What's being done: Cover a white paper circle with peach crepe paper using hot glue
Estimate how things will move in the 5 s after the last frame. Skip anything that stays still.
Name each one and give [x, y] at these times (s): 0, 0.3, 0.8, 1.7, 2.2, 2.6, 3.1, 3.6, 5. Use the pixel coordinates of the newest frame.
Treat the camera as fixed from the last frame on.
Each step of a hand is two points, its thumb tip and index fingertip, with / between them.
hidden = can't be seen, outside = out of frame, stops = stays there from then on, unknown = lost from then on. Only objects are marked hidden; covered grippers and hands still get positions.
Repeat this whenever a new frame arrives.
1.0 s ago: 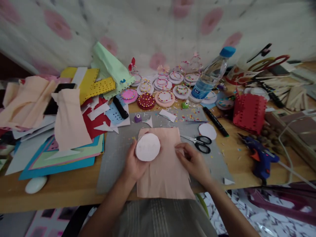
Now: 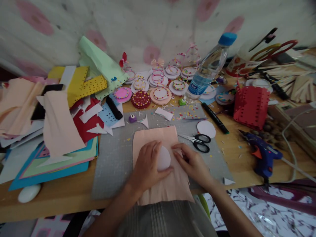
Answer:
white paper circle: [159, 159] [158, 159] [158, 159] [158, 159] [158, 159] [158, 159] [158, 159] [157, 170] hidden
peach crepe paper sheet: [160, 166] [160, 166] [160, 166] [160, 166] [160, 166] [160, 166] [160, 166] [161, 180] [156, 166]
left hand: [171, 167]/[164, 142] [167, 175]/[166, 148] [167, 176]/[167, 151] unknown
right hand: [176, 153]/[172, 150] [175, 152]/[172, 150] [177, 151]/[177, 144] [144, 167]/[134, 150] [136, 166]/[134, 147] [140, 159]/[138, 145] [193, 160]/[184, 156] [190, 186]/[178, 187] [176, 154]/[179, 137]

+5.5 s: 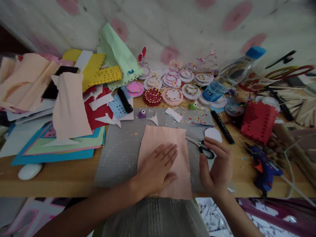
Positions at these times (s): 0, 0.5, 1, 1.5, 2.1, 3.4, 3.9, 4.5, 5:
black-handled scissors: [201, 146] [201, 146] [203, 149] [208, 149] stops
left hand: [179, 178]/[180, 153] [178, 174]/[179, 150] [163, 182]/[171, 158] [161, 176]/[166, 153] [162, 174]/[160, 144] [160, 174]/[158, 142] [160, 176]/[156, 141] [164, 177]/[161, 140] [163, 177]/[162, 139]
right hand: [202, 156]/[204, 144] [200, 150]/[197, 144] [209, 152]/[208, 150] [211, 152]/[211, 147] [161, 171]/[161, 145] [162, 174]/[164, 143] [162, 176]/[165, 144] [167, 171]/[169, 142] [167, 171]/[168, 144]

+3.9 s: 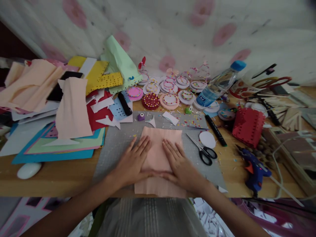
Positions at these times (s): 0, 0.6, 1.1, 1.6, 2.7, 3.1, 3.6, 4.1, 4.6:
white paper circle: hidden hidden hidden hidden [158, 159] [159, 162] [166, 156] stops
peach crepe paper sheet: [160, 160] [161, 159] [161, 159] [168, 162] [164, 170] [162, 172] [168, 163] stops
left hand: [157, 175]/[153, 142] [161, 176]/[158, 141] [160, 176]/[159, 140] [168, 194]/[167, 139] [146, 141]/[157, 153] [154, 159]/[152, 150] [154, 159]/[153, 149] [155, 156]/[152, 150] [156, 156]/[152, 149]
right hand: [159, 175]/[162, 144] [163, 171]/[166, 142] [164, 172]/[165, 145] [177, 196]/[176, 140] [178, 164]/[170, 149] [174, 154]/[171, 158] [188, 150]/[189, 144] [159, 168]/[159, 146] [162, 168]/[161, 146]

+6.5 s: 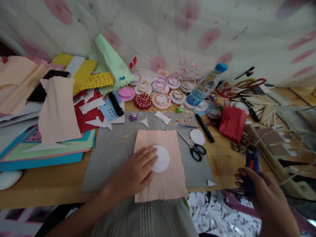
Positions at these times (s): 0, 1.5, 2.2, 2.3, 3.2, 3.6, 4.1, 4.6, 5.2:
blue hot glue gun: [251, 165] [177, 151] [177, 152] [177, 152] [177, 154] [178, 155] [181, 155] [186, 157] [181, 160]
left hand: [153, 171]/[160, 158] [142, 174]/[150, 166] stops
right hand: [239, 169]/[242, 170] [177, 158]/[181, 152] [178, 158]/[182, 150] [178, 159]/[182, 151] [180, 159]/[182, 150] [181, 159]/[184, 150] [184, 160]/[187, 151] [180, 162]/[189, 153] [179, 165]/[181, 159]

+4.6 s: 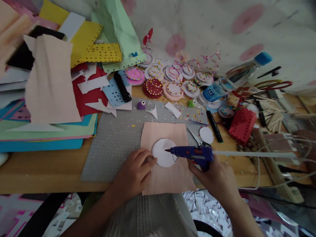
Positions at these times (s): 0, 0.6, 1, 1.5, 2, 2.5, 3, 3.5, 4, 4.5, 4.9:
blue hot glue gun: [194, 154] [188, 156] [191, 155] [187, 159] [188, 158] [189, 160] [189, 162] [185, 160] [186, 162] [186, 164] [189, 162]
left hand: [148, 167]/[159, 161] [148, 166]/[158, 160] [148, 166]/[158, 159] [157, 163]/[154, 142] [159, 165]/[154, 142] [160, 163]/[157, 141] stops
right hand: [189, 160]/[199, 151] [188, 162]/[189, 156] [190, 161]/[188, 156] [186, 164]/[185, 159] [185, 163]/[185, 159] unknown

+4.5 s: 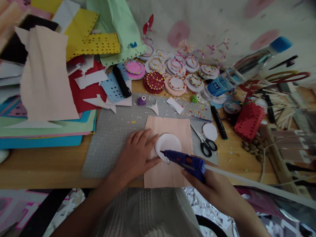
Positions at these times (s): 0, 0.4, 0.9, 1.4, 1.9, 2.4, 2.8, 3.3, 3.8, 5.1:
blue hot glue gun: [188, 161] [191, 160] [192, 156] [193, 156] [191, 162] [193, 159] [195, 159] [197, 157] [200, 156] [196, 169]
right hand: [184, 171]/[183, 172] [187, 169]/[188, 171] [188, 165]/[187, 166] [189, 167]/[189, 169] [190, 170]/[187, 166] [191, 171]/[187, 164] [192, 170]/[190, 166] [195, 166]/[196, 168] [195, 166]/[195, 166] [193, 178]/[193, 177]

